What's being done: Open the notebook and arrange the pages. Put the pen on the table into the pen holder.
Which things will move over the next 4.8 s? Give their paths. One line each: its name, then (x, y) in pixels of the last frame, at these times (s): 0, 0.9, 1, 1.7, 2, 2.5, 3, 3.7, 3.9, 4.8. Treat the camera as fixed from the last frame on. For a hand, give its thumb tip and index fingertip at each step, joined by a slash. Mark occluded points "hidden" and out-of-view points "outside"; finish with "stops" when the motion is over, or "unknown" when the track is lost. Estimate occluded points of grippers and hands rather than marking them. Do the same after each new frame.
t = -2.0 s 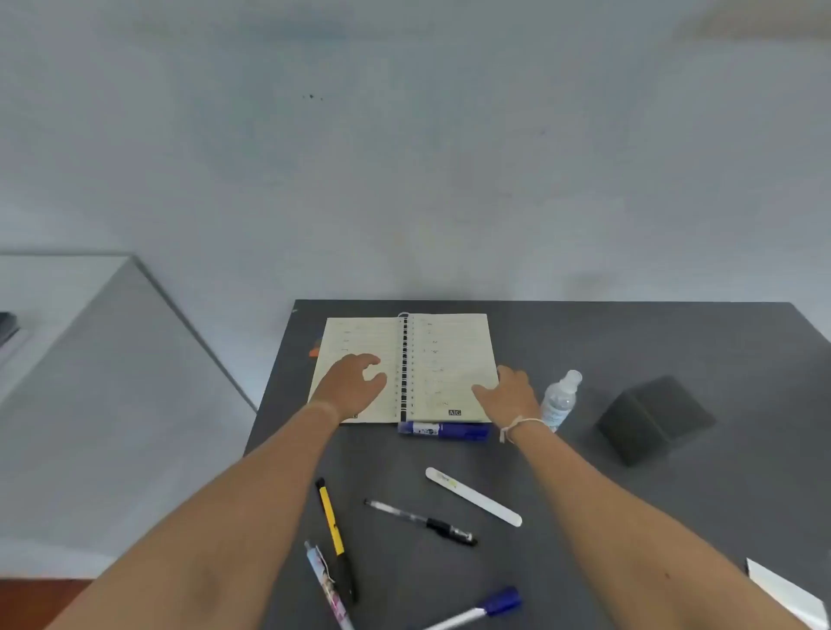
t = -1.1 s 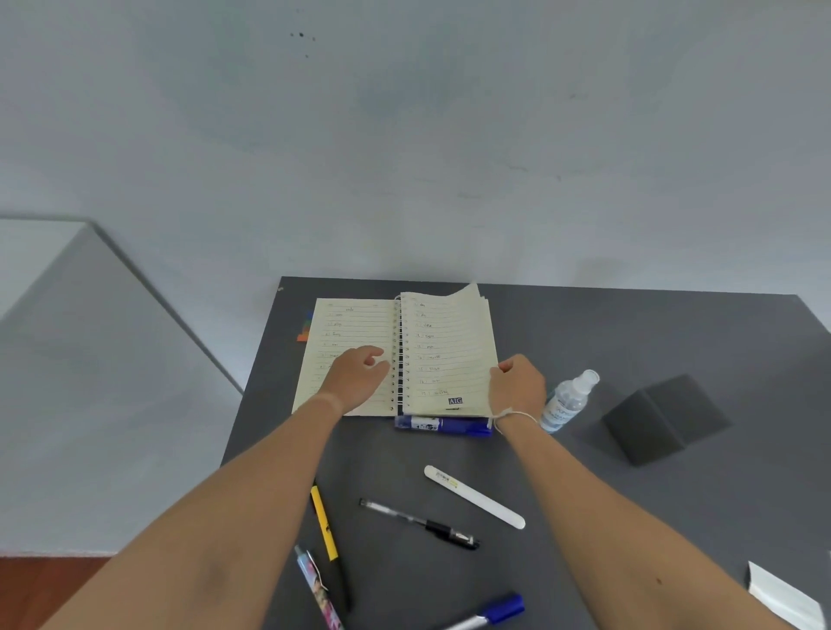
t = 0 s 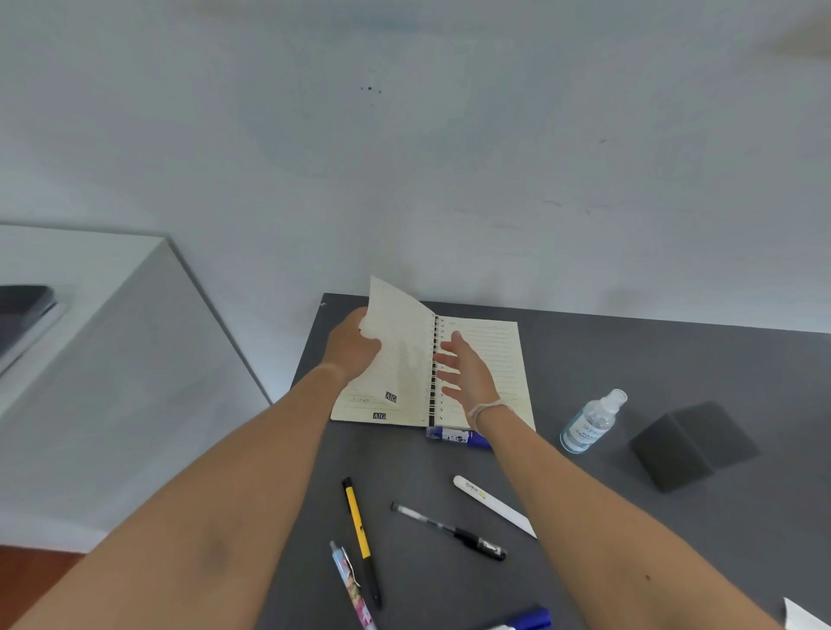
yellow and black pen: (361, 538) (361, 538) (361, 538) (361, 538) (365, 547) (378, 535) (362, 543) (399, 478) (434, 418) (710, 374)
light blue patterned pen: (353, 588) (353, 588) (353, 588) (353, 588) (353, 588) (353, 588) (365, 608) (412, 484) (450, 416) (718, 365)
thick blue marker: (460, 436) (460, 436) (460, 436) (451, 442) (466, 445) (493, 481) (475, 479) (496, 433) (528, 391) (796, 391)
white nail file: (496, 507) (496, 507) (496, 507) (496, 507) (496, 507) (478, 497) (461, 492) (522, 481) (542, 478) (790, 416)
left hand: (373, 341)/(377, 310) (404, 402)/(410, 381) (403, 403)/(409, 381) (349, 466)/(381, 460) (350, 520)/(373, 518) (350, 524)/(356, 526) (325, 545)/(338, 545) (378, 505)/(381, 499) (422, 449)/(427, 450) (730, 375)/(734, 361)
right hand: (452, 334)/(437, 344) (459, 389)/(460, 381) (458, 392)/(460, 382) (468, 453)/(459, 437) (473, 468)/(472, 452) (499, 502)/(495, 485) (472, 507)/(481, 503) (496, 457)/(508, 466) (522, 410)/(539, 421) (792, 373)/(807, 380)

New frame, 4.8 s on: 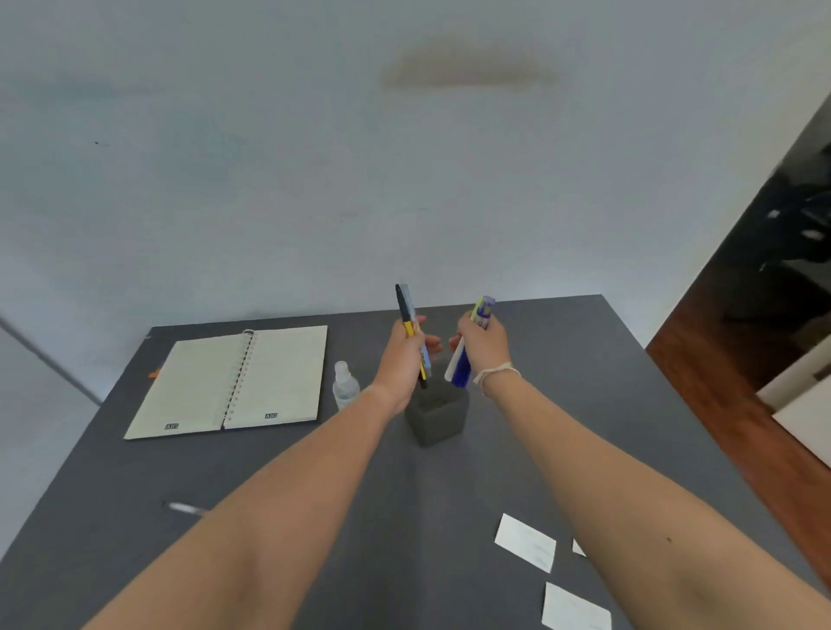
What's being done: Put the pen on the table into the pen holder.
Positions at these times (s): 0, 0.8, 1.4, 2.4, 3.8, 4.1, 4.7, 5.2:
yellow and black pen: (410, 335) (412, 388) stops
light blue patterned pen: (417, 327) (416, 274) stops
thick blue marker: (474, 338) (460, 381) stops
white nail file: (457, 357) (447, 380) stops
black and clear pen: (188, 509) (188, 509) (188, 509) (222, 519) (418, 358) (417, 372) (430, 268) (430, 268)
white marker with blue cap: (259, 593) (259, 593) (259, 593) (242, 591) (466, 351) (446, 376) (412, 282) (412, 282)
black mesh pen holder: (438, 412) (438, 412) (438, 412) (438, 412) (438, 412) (438, 412) (438, 412) (439, 378)
left hand: (420, 333)/(426, 321) (410, 346)/(418, 336) (331, 341)/(340, 328) (190, 535)/(225, 506) (422, 369)/(418, 358) (419, 391)/(420, 376) (409, 425)/(409, 400) (417, 378)/(435, 357)
right hand: (463, 323)/(463, 326) (458, 350)/(455, 343) (407, 338)/(397, 332) (249, 589)/(243, 572) (471, 358)/(467, 329) (451, 379)/(439, 353) (489, 410)/(471, 380) (466, 381)/(451, 357)

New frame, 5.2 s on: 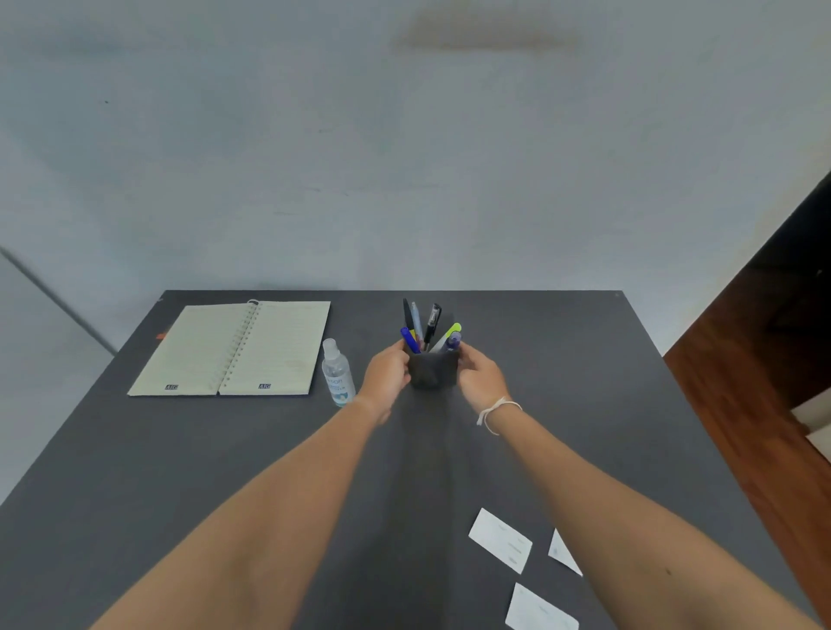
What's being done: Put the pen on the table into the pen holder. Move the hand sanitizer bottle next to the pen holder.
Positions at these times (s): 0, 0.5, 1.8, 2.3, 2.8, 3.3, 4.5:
black mesh pen holder: (432, 364) (437, 300) (432, 290) stops
hand sanitizer bottle: (338, 374) (338, 374) (338, 374) (338, 374) (378, 338) (482, 285) (467, 286)
left hand: (407, 362)/(429, 342) (414, 281)/(434, 281) (385, 257)/(396, 263) (295, 311)/(308, 313) (324, 364)/(332, 360) (410, 388)/(411, 363) (414, 391)/(413, 364)
right hand: (459, 370)/(446, 344) (459, 301)/(451, 284) (441, 317)/(434, 294) (330, 370)/(342, 338) (372, 333)/(378, 319) (478, 275)/(483, 266) (471, 276)/(478, 259)

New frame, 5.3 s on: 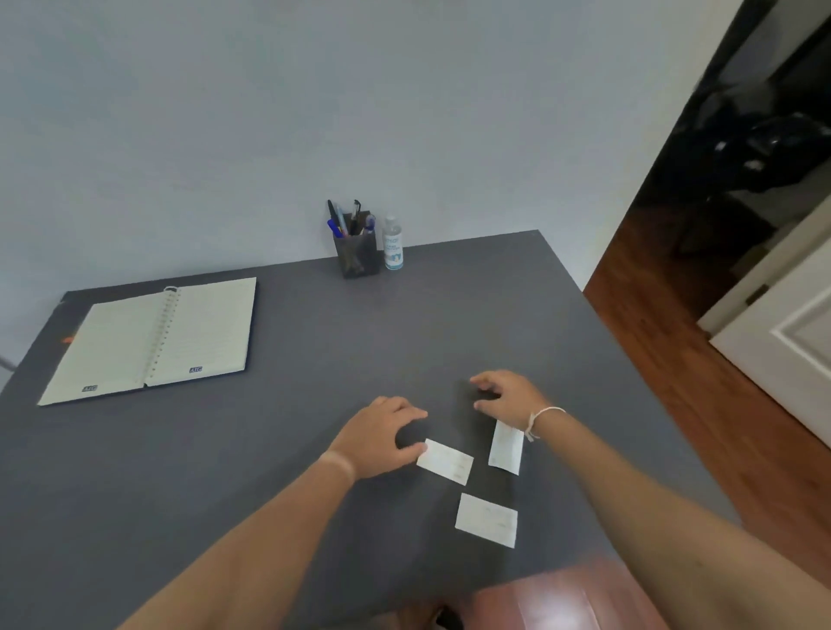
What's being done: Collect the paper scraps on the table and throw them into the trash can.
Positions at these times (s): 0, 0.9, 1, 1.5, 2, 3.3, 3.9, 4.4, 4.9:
white paper scrap: (445, 461) (444, 456) (443, 447) (426, 402) (436, 388) (407, 492) (401, 507) (421, 494) (506, 444)
white paper scrap: (506, 447) (503, 451) (498, 442) (474, 395) (445, 386) (407, 492) (401, 507) (421, 494) (506, 444)
white paper scrap: (487, 520) (487, 520) (487, 520) (487, 520) (487, 520) (478, 516) (474, 523) (476, 504) (529, 448)
left hand: (423, 444)/(425, 411) (430, 456)/(430, 449) (429, 454)/(430, 448) (407, 405)/(422, 394) (421, 393)/(422, 369) (375, 499)/(390, 475) (367, 514)/(383, 490) (390, 500)/(405, 476) (481, 445)/(490, 427)
right hand: (477, 407)/(470, 385) (501, 440)/(499, 434) (496, 434)/(493, 430) (480, 381)/(477, 386) (454, 381)/(444, 372) (485, 522)/(493, 493) (489, 520)/(490, 509) (486, 499)/(476, 503) (543, 444)/(529, 434)

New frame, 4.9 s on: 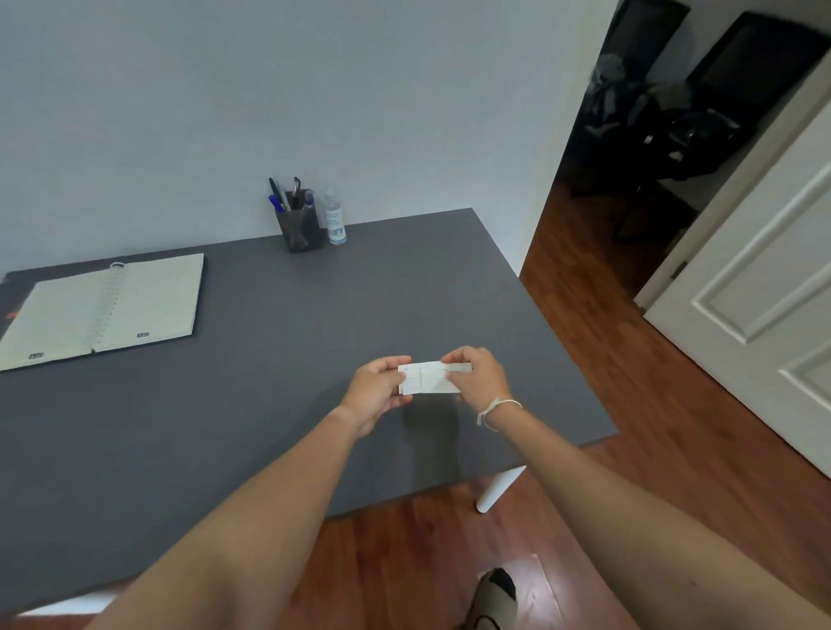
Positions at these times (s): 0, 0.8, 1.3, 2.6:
white paper scrap: (426, 378) (503, 317) (498, 281) (501, 307)
white paper scrap: (426, 378) (503, 317) (498, 281) (501, 307)
white paper scrap: (441, 377) (508, 315) (501, 278) (502, 304)
left hand: (402, 377)/(411, 363) (487, 318)/(491, 305) (481, 276)/(485, 269) (499, 268)/(491, 253)
right hand: (454, 373)/(443, 366) (522, 314)/(514, 298) (515, 285)/(508, 270) (510, 307)/(505, 305)

